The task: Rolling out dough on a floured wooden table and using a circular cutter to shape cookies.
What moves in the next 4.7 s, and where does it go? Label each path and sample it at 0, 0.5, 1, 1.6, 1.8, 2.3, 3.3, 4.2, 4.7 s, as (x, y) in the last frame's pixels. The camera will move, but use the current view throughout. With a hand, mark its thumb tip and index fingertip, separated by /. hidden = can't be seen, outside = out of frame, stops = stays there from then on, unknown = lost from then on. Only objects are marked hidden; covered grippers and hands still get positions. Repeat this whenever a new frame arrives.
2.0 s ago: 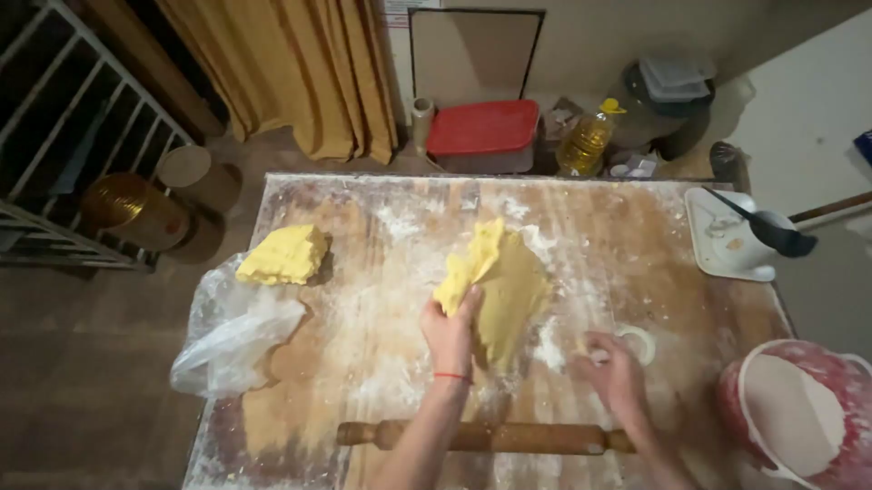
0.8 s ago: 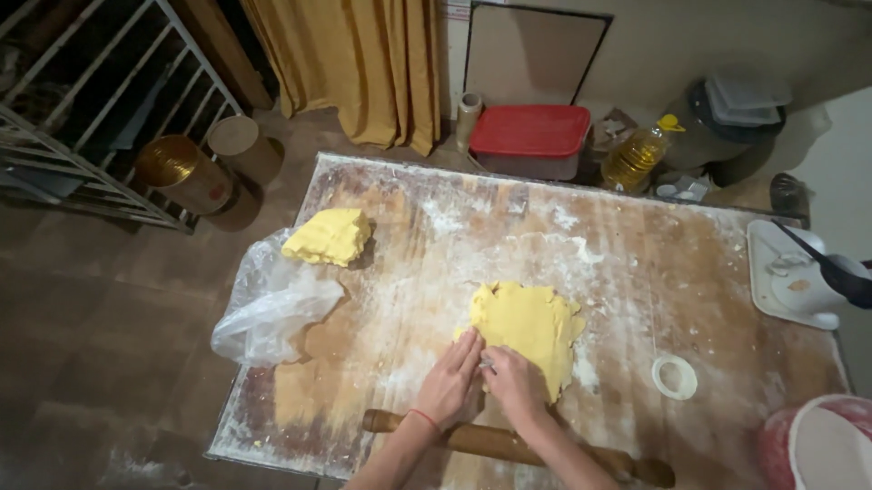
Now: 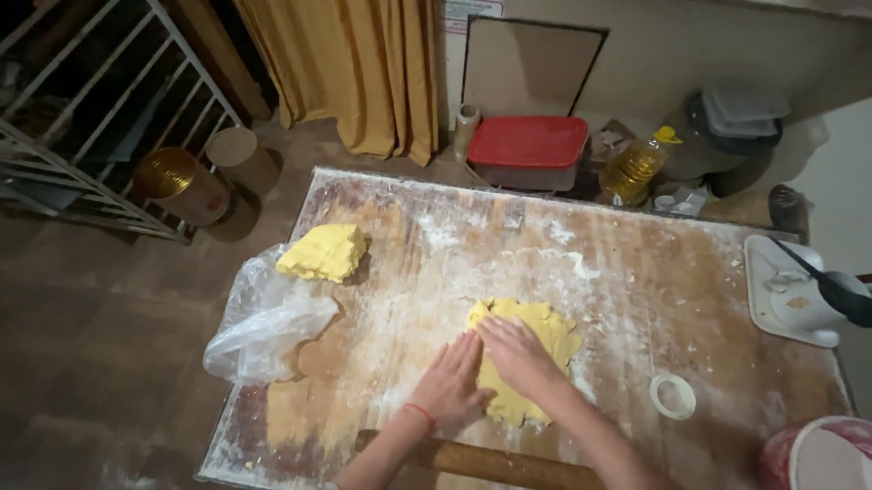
wooden rolling pin: (501, 467) (501, 467) (501, 467) (501, 467) (501, 467) (508, 466) (498, 397) (504, 364) (500, 407)
left hand: (494, 393)/(474, 335) (500, 406)/(474, 335) (483, 455)/(465, 370) (489, 431)/(468, 368) (458, 408)/(464, 367) (377, 425)/(366, 408) (376, 346)/(376, 347) (392, 302)/(386, 306) (375, 372)/(378, 373)
right hand: (497, 345)/(480, 323) (515, 345)/(489, 328) (549, 420)/(531, 391) (490, 400)/(477, 374) (513, 393)/(496, 371) (646, 478)/(648, 478) (632, 392)/(634, 391) (626, 331)/(632, 315) (628, 408)/(630, 396)

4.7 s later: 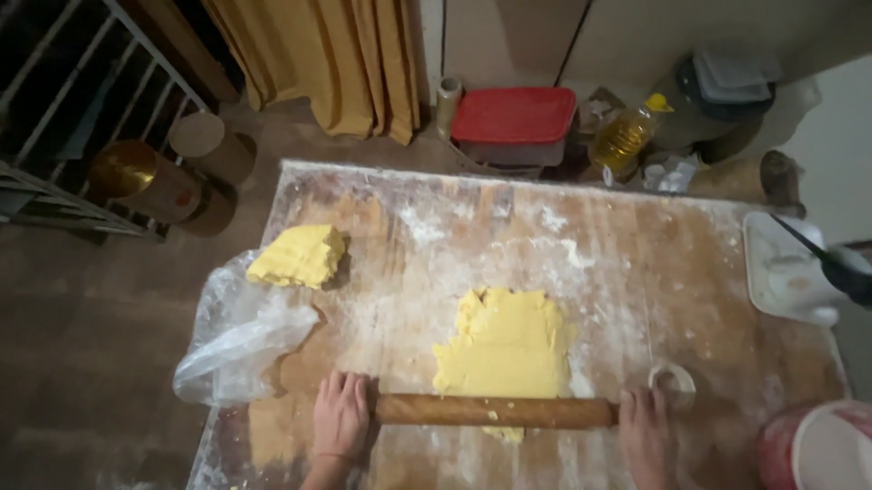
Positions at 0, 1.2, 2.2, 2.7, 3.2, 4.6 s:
wooden rolling pin: (493, 411) (500, 325) (501, 383) (503, 414) (490, 418) (513, 283)
left hand: (361, 381)/(365, 381) (389, 269)/(379, 278) (376, 337)/(369, 312) (370, 397)/(369, 365) (376, 392)/(377, 386) (409, 224)/(394, 221)
right hand: (624, 405)/(625, 393) (613, 275)/(616, 275) (629, 375)/(630, 349) (634, 429)/(630, 399) (613, 415)/(617, 405) (611, 246)/(617, 247)

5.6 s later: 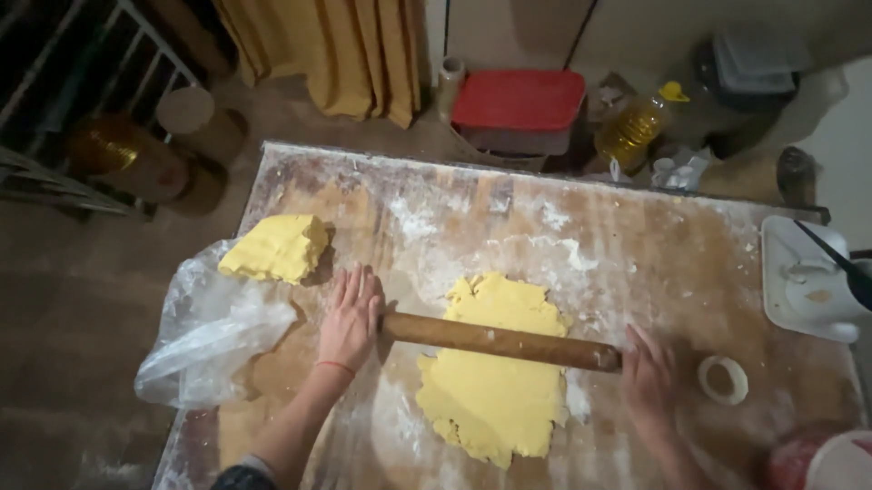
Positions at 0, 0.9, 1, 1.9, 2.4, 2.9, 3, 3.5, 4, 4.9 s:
flattened sheet of yellow dough: (497, 367) (497, 367) (497, 367) (497, 367) (497, 367) (497, 367) (497, 367) (497, 367) (489, 359) (512, 353)
wooden rolling pin: (499, 342) (481, 416) (482, 430) outside (456, 434) (487, 403) (466, 404) outside stops
left hand: (375, 299)/(369, 271) (412, 341)/(402, 308) (420, 374)/(404, 327) outside/(432, 469) (383, 420)/(386, 402) (408, 390)/(413, 368) (386, 402)/(391, 377) (374, 487)/(388, 463) (425, 423)/(405, 388) (459, 427)/(460, 399)
right hand: (629, 350)/(629, 329) (571, 370)/(581, 341) (549, 386)/(567, 352) outside/(440, 453) (516, 409)/(517, 418) (465, 404)/(478, 382) (510, 380)/(510, 378) (508, 374)/(508, 329) (510, 296)/(516, 262) (576, 365)/(572, 335)

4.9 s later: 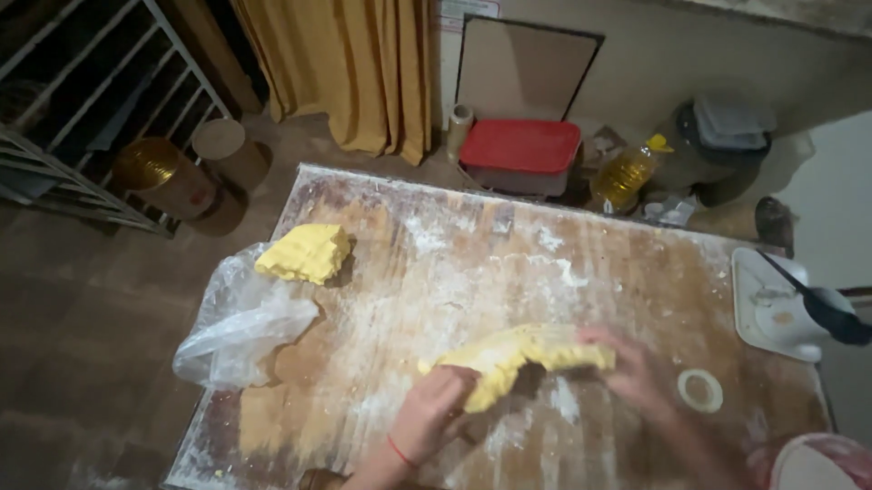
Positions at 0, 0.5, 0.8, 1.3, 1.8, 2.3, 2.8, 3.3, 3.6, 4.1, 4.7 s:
flattened sheet of yellow dough: (518, 357) (518, 397) (521, 402) (522, 408) (524, 407) (515, 400) (515, 400) (516, 404) (513, 399) (517, 396) (522, 401)
wooden rolling pin: (324, 480) (324, 480) (324, 480) (324, 480) (324, 480) outside outside stops
left hand: (470, 415)/(472, 387) (477, 465)/(496, 426) (488, 342)/(483, 340) (518, 362)/(492, 356) (468, 358)/(469, 344) (348, 460)/(340, 436) (356, 460)/(348, 448) (467, 478)/(478, 427) (466, 452)/(475, 428) (464, 445)/(475, 415) (466, 377)/(470, 373)
right hand: (577, 368)/(573, 340) (621, 425)/(578, 392) (572, 335)/(575, 313) (540, 335)/(541, 339) (488, 409)/(495, 357) (546, 429)/(539, 392) outside (493, 484)/(499, 426) (493, 467)/(495, 429) (497, 441)/(492, 428) (484, 372)/(476, 363)

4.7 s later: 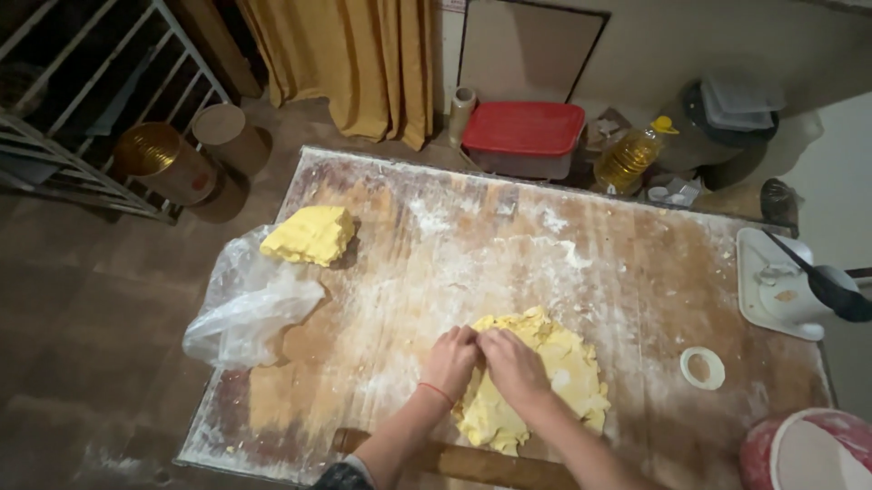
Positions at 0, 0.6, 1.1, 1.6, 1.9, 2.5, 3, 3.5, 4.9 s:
wooden rolling pin: (484, 467) (484, 467) (492, 462) (515, 417) (515, 408) (525, 349) (525, 394) (529, 349) (522, 352)
left hand: (474, 355)/(478, 351) (503, 361)/(507, 339) (339, 412)/(338, 397) (376, 378)/(372, 379) (381, 366)/(379, 368) (406, 281)/(396, 286) (401, 345)/(400, 344) (419, 279)/(403, 281) (407, 298)/(407, 303)
right hand: (492, 350)/(484, 342) (546, 359)/(532, 334) (637, 458)/(647, 445) (645, 414)/(645, 417) (643, 408)/(643, 401) (629, 314)/(638, 314) (647, 381)/(650, 376) (630, 310)/(646, 309) (636, 344)/(639, 372)

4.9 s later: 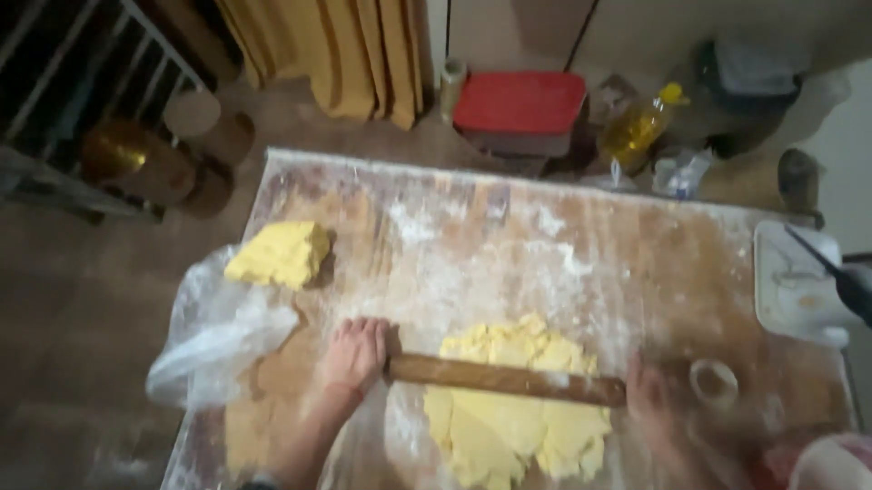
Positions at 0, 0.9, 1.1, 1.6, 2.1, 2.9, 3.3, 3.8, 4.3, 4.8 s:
wooden rolling pin: (504, 380) (507, 337) (509, 352) (505, 390) (505, 458) (505, 425) (503, 401) (506, 417) (502, 422) (498, 373)
left hand: (381, 320)/(383, 323) (395, 261)/(381, 249) (389, 283)/(378, 256) (371, 356)/(369, 349) (358, 440)/(358, 447) (369, 385)/(371, 386) (367, 336)/(359, 339) (372, 361)/(363, 359) (358, 386)/(357, 399) (373, 321)/(368, 325)
right hand: (634, 355)/(637, 382) (622, 295)/(623, 291) (628, 318)/(631, 316) (641, 392)/(641, 385) (650, 442)/(647, 441) (638, 392)/(640, 389) (626, 344)/(633, 339) (640, 370)/(644, 363) (644, 401)/(642, 410) (629, 344)/(631, 347)

